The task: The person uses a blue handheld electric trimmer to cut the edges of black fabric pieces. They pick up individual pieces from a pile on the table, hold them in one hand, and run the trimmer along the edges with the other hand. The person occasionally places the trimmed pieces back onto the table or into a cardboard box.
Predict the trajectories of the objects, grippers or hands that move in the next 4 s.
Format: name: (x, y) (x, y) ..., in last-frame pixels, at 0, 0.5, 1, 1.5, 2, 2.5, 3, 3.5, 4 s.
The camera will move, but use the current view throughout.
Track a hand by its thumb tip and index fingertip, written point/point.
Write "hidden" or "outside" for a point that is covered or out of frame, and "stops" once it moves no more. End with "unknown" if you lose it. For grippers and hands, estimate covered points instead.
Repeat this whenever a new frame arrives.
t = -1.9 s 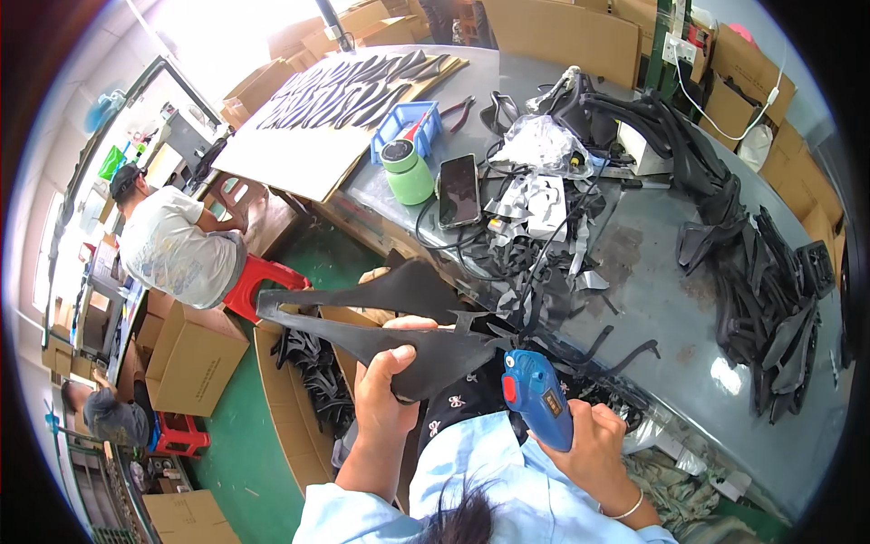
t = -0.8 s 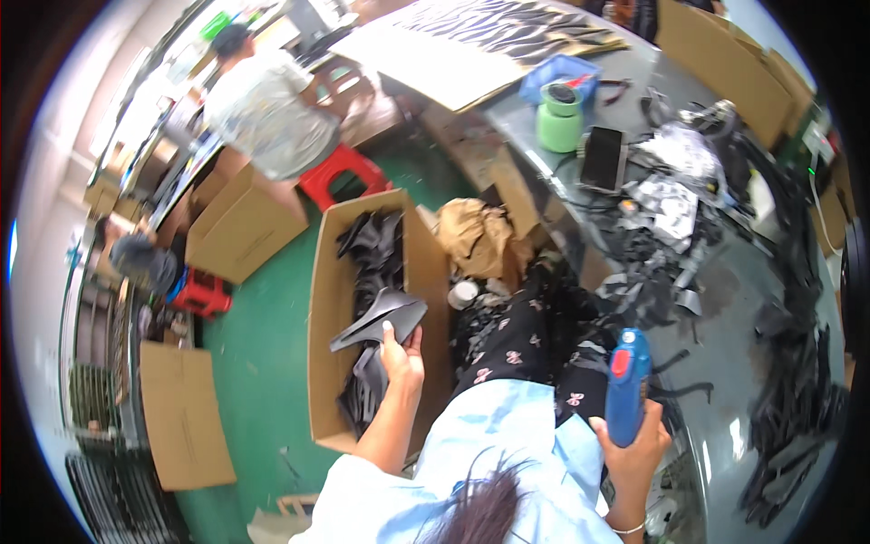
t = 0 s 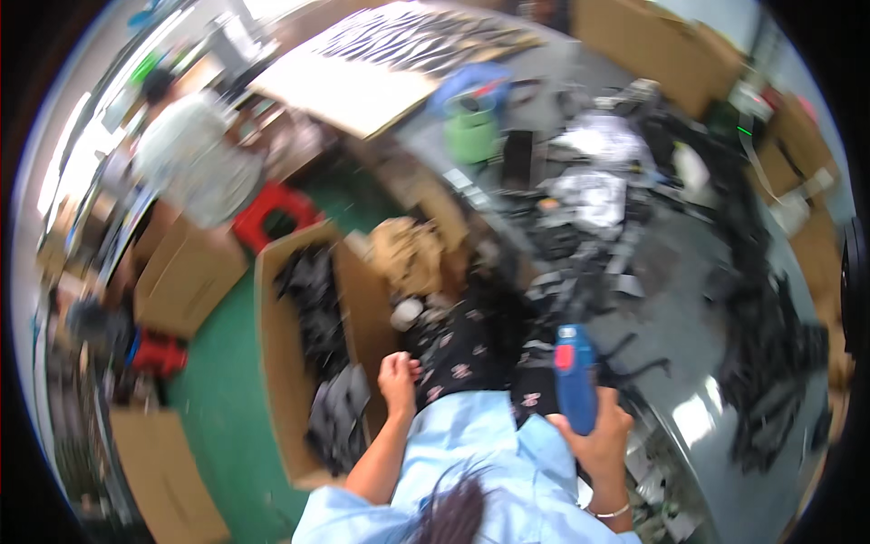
blue electric trimmer: (576, 379) (687, 394) (678, 400) (675, 398) (675, 396) (699, 383) (694, 401) stops
black fabric saddle piece: (688, 138) (688, 138) (683, 144) (704, 158) (710, 244) (681, 162) (656, 205) (656, 230) (683, 295)
black fabric saddle piece: (735, 187) (735, 187) (738, 199) (756, 216) (747, 246) (704, 246) (673, 288) (742, 314) (763, 324)
left hand: (404, 353)/(409, 355) (671, 230)/(660, 211) (707, 173)/(729, 167) (724, 208)/(742, 199) (713, 224)/(715, 211) (658, 191)/(664, 196) (629, 239)/(638, 240) (596, 245)/(606, 249) (649, 290)/(638, 259)
right hand: (551, 420)/(591, 395) (663, 401)/(678, 405) (663, 405)/(667, 409) (658, 403)/(663, 407) (658, 402)/(667, 403) (679, 391)/(717, 383) (674, 357)/(682, 348) (790, 366)/(788, 363) (809, 370)/(805, 368)

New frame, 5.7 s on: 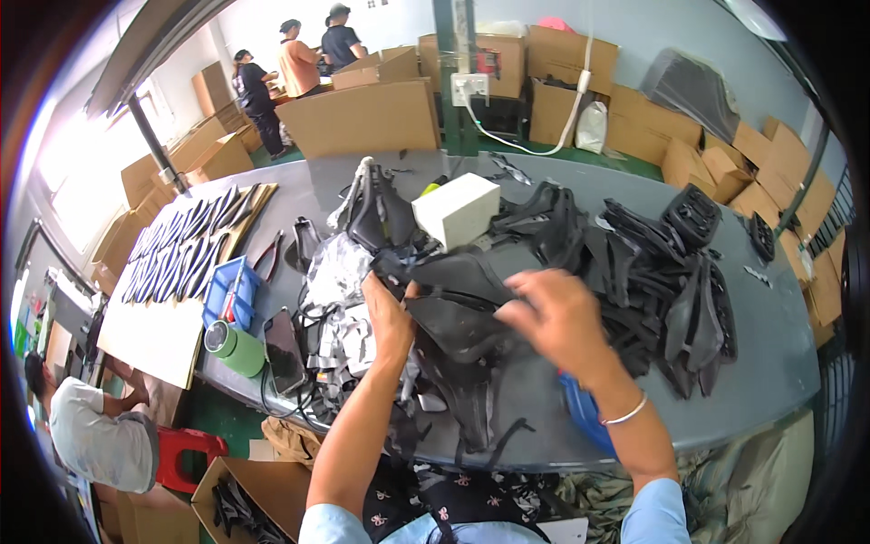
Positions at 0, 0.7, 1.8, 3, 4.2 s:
black fabric saddle piece: (465, 302) (487, 370) (487, 370) (487, 370) hidden
black fabric saddle piece: (381, 211) (385, 219) (467, 286) (467, 330) hidden
black fabric saddle piece: hidden (607, 228) (522, 332) stops
black fabric saddle piece: (546, 222) (546, 222) (545, 216) (456, 269) hidden
black fabric saddle piece: (612, 265) (612, 265) (612, 265) (631, 258) (486, 284)
left hand: (406, 276)/(395, 274) (377, 222)/(361, 218) (488, 326)/(482, 311) (418, 293)/(420, 296) (481, 320)/(487, 350)
right hand: (508, 316)/(522, 282) (612, 249)/(620, 240) (551, 254)/(549, 241) (661, 287)/(659, 287) (693, 329)/(718, 308)

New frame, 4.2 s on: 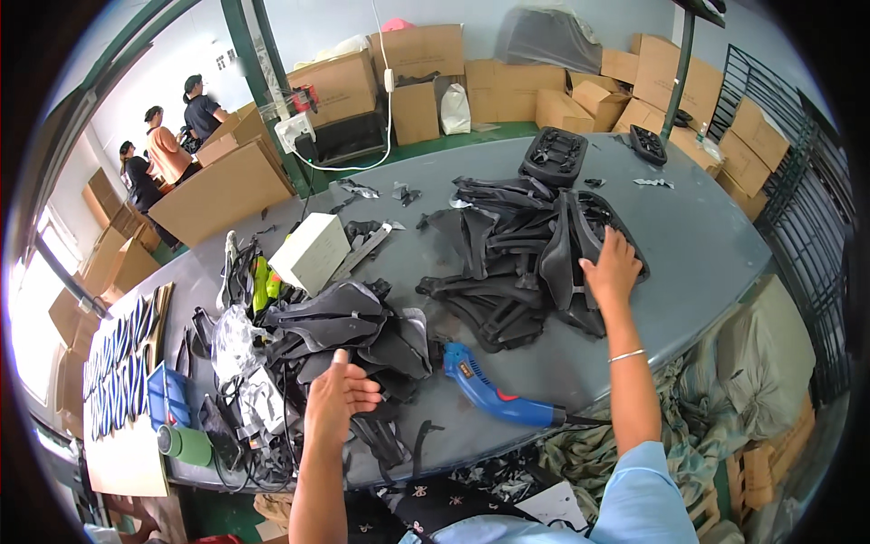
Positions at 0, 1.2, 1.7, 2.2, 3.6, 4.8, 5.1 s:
black fabric saddle piece: (565, 258) (357, 322) (335, 322) (335, 322) hidden hidden hidden
black fabric saddle piece: (489, 307) (473, 306) (452, 305) (497, 312) (466, 306) (466, 306) hidden
black fabric saddle piece: hidden (583, 276) (583, 276) (586, 250) (555, 339) stops
black fabric saddle piece: (500, 194) (500, 194) (500, 194) (500, 194) (441, 215) (334, 320) (322, 318)
black fabric saddle piece: hidden hidden hidden hidden (525, 215) (475, 213) (371, 296)
left hand: (340, 349)/(360, 373) (340, 337)/(312, 320) (406, 333)/(397, 312) (472, 300)/(485, 278) (400, 290)/(405, 286) (267, 308)/(268, 306) (384, 312)/(388, 306)
right hand: (582, 266)/(602, 235) (461, 277)/(470, 259) (462, 307)/(462, 275) (600, 269)/(612, 242) (480, 263)/(496, 253) (501, 248)/(513, 232) (428, 343)/(422, 331)

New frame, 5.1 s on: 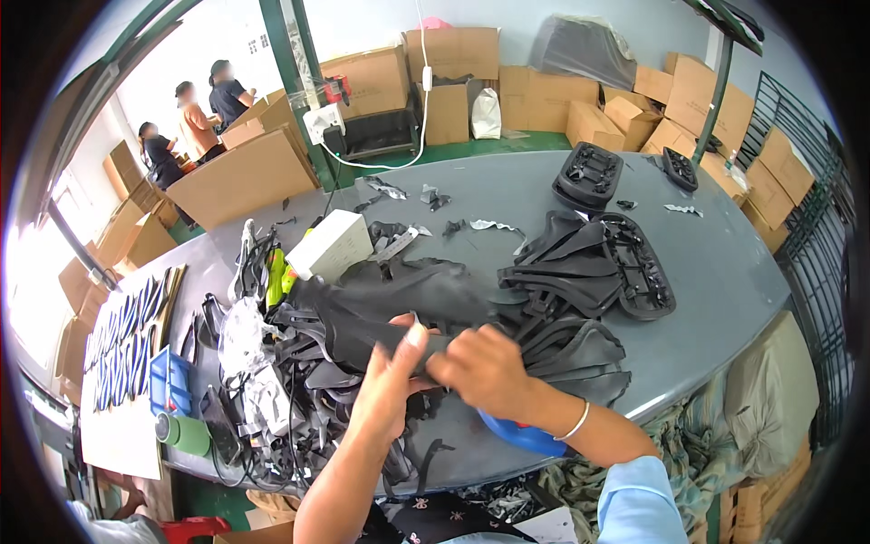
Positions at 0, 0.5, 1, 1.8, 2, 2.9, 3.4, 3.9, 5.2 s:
black fabric saddle piece: (394, 310) (385, 308) (380, 314) (360, 345) (375, 382) (350, 377) (346, 358) (365, 344) (477, 275)
left hand: (407, 330)/(410, 321) (411, 332)/(410, 310) (408, 334)/(407, 315) (396, 353)/(391, 332) (413, 373)/(403, 348) (376, 395)/(357, 369) (366, 382)/(361, 359) (383, 363)/(377, 349) (443, 356)/(412, 327)
right hand: (450, 365)/(445, 353) (448, 381)/(448, 366) (450, 382)/(454, 367) (461, 377)/(476, 375) (445, 368)/(448, 401) (419, 405)/(433, 420) (410, 401)/(419, 404) (425, 386)/(427, 399) (591, 227)/(590, 222)

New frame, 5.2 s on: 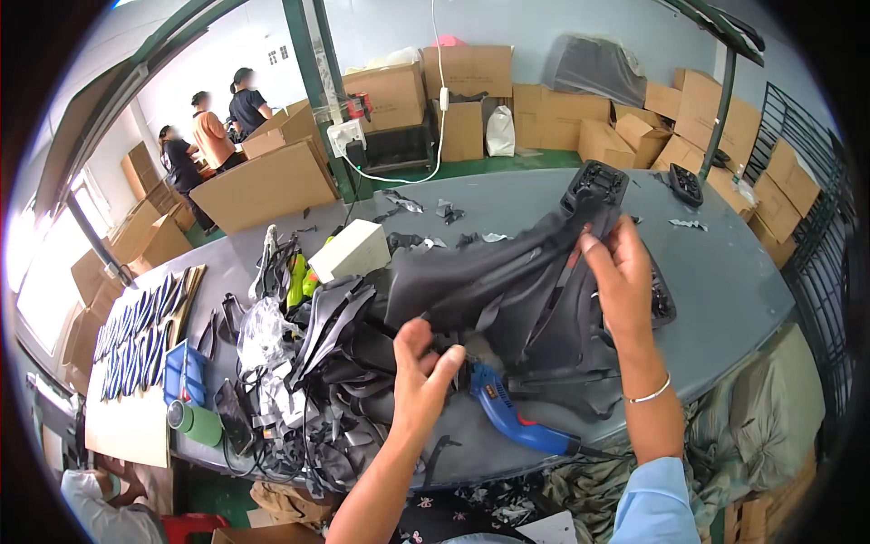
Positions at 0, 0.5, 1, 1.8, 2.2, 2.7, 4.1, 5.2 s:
black fabric saddle piece: (489, 279) (460, 318) (434, 327) (381, 303) (351, 319) (343, 315) stops
black fabric saddle piece: (551, 320) (535, 355) (479, 430) (532, 263) (481, 274) stops
black fabric saddle piece: (571, 278) (571, 278) (571, 278) (570, 277) (570, 277) (567, 277) (330, 487) outside
left hand: (457, 350)/(430, 325) (521, 364)/(475, 298) (474, 398)/(414, 328) (276, 369)/(287, 370) (301, 392)/(312, 391) (319, 418)/(328, 423) unknown
right hand: (590, 235)/(590, 231) (526, 341)/(538, 309) (455, 365)/(459, 352) (588, 229)/(581, 238) (547, 308)/(555, 288) (555, 313)/(549, 303) (411, 480)/(401, 461) outside

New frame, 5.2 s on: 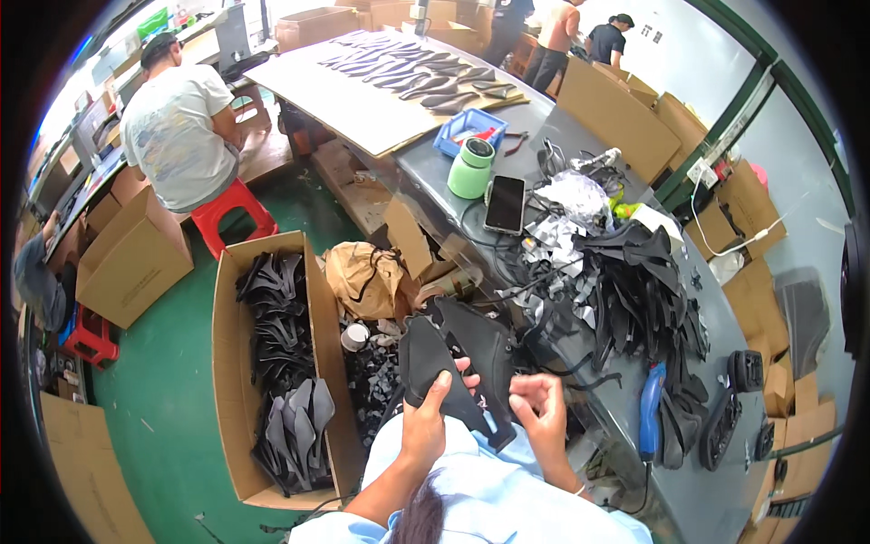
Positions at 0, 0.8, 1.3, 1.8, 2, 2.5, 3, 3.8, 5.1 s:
blue electric trimmer: (651, 412) (651, 412) (648, 395) (626, 374) (543, 356) (490, 375) (493, 369) (567, 281) (516, 366)
black fabric saddle piece: (455, 364) (498, 368) (513, 347) (507, 336) (498, 310) (459, 303) (465, 312) (490, 340) (411, 313)
left hand: (445, 375)/(451, 358) (470, 364)/(478, 356) (475, 334)/(497, 332) (463, 325)/(489, 320) (447, 332)/(483, 304) (417, 375)/(451, 315) (424, 381)/(439, 329) (510, 367)/(523, 364) (455, 294)/(464, 277)
right hand: (514, 398)/(529, 380) (558, 348)/(546, 355) (636, 415)/(653, 411) (603, 407)/(622, 392) (526, 399)/(557, 369) (482, 424)/(511, 384) (486, 420)/(519, 375) (532, 328)/(557, 302) (510, 413)/(539, 371)

